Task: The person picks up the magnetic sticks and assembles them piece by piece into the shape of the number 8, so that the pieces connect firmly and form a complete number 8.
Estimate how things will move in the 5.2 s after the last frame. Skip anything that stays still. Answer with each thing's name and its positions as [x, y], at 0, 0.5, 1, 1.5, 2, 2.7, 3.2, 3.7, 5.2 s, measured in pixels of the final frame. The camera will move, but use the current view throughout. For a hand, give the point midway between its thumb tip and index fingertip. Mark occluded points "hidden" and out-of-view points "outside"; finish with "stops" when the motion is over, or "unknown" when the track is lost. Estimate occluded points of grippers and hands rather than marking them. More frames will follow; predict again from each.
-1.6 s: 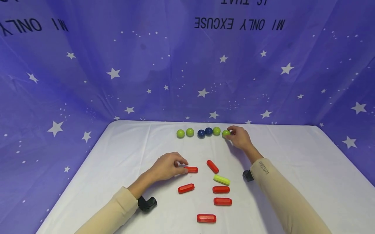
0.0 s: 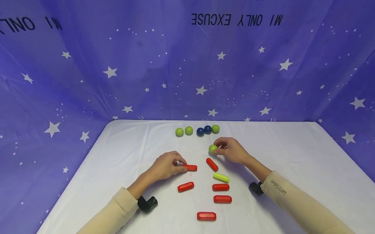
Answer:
red magnetic stick: [190, 168] [190, 168] [190, 165] [194, 152] [201, 151] stops
green magnetic ball: [179, 132] [179, 132] [179, 132] [179, 132] [179, 132] [179, 132] [179, 132] [180, 131] [191, 150]
left hand: [186, 169] [186, 169] [186, 166] [190, 155] [198, 153] [199, 152] [193, 145] [179, 130] [191, 150]

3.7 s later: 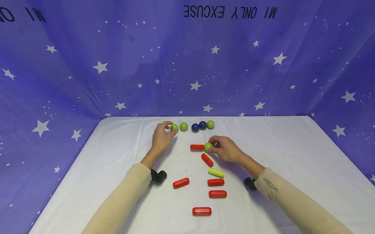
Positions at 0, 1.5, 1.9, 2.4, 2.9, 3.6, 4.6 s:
green magnetic ball: [174, 128] [186, 147] stops
red magnetic stick: [181, 183] [181, 183] [181, 183] [181, 183] [181, 183] [182, 182] [182, 173]
left hand: [173, 127] [186, 146] [187, 147] [187, 147] [185, 146] [185, 177] [182, 170]

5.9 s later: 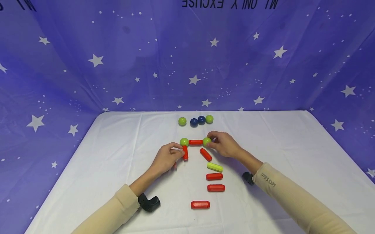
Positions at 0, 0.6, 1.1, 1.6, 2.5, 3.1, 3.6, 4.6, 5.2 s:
green magnetic ball: [182, 122] [182, 122] [182, 122] [182, 122] [182, 121] [179, 124] [183, 142] [187, 165] [187, 164]
left hand: [183, 152] [182, 151] [180, 141] [178, 121] [182, 121] [178, 122] [182, 141] [189, 163] [190, 163]

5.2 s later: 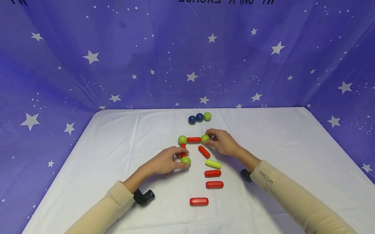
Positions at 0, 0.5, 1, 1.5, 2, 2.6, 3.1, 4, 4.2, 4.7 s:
yellow-green magnetic stick: [213, 164] [213, 164] [213, 164] [213, 164] [213, 164] [213, 164] [213, 164] [213, 163] [209, 162] [198, 160]
right hand: [204, 140] [204, 140] [204, 140] [203, 140] [204, 140] [204, 140] [208, 149] [213, 166] [209, 164] [198, 162]

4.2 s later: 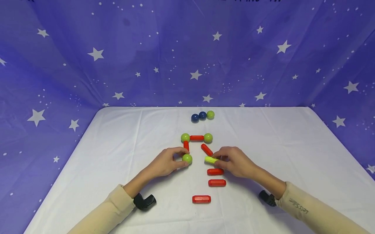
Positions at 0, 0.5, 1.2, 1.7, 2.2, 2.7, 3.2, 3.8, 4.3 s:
yellow-green magnetic stick: [212, 161] [201, 158] stops
right hand: [212, 163] [201, 160] [201, 161] [202, 157] [210, 121] [209, 113] [210, 112] [210, 114] [213, 117]

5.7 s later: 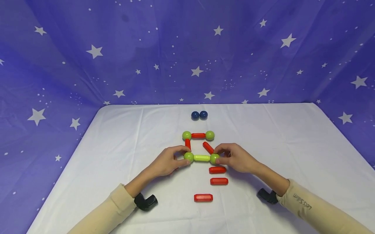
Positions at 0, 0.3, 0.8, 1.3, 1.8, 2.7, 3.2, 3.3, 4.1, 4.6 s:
right hand: [214, 160] [213, 159] [213, 159] [208, 154] [204, 152] [205, 152] [207, 151] [207, 150] [209, 148] [209, 148]

